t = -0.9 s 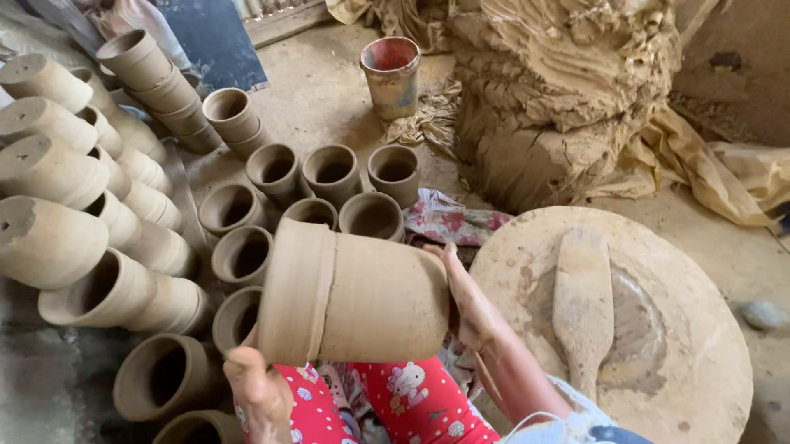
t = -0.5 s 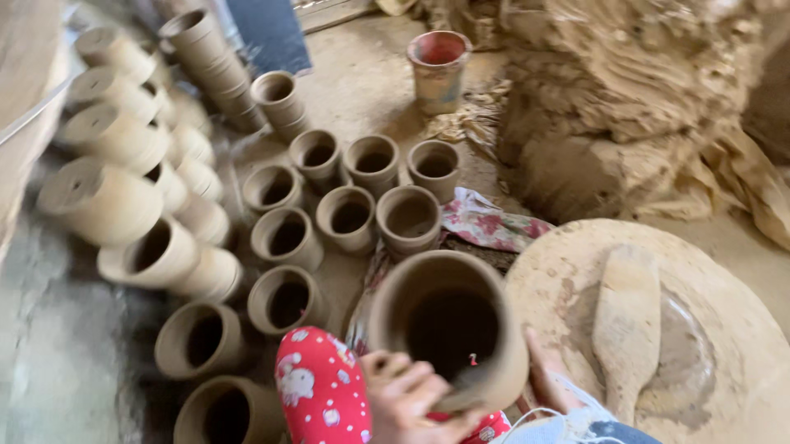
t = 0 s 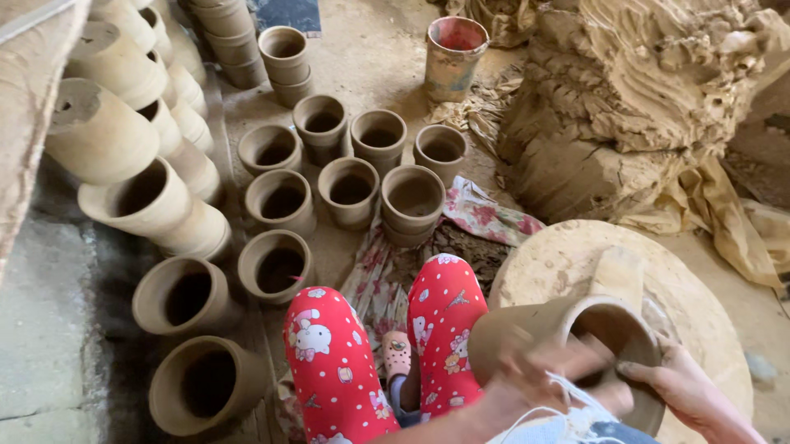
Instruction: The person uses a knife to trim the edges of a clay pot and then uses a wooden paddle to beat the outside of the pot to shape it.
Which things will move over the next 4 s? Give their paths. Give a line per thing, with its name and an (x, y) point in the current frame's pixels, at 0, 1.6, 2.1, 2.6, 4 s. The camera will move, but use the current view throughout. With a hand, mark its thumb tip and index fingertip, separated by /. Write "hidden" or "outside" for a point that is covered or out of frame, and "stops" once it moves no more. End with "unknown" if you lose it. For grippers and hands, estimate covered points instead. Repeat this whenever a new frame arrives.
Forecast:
clay pot with thick rim: (568, 360) outside outside outside hidden
clay pot with thick rim: (349, 192) (349, 192) (349, 192) (349, 192) (388, 206)
right hand: (616, 367)/(610, 342) outside outside outside (419, 239)/(409, 238)

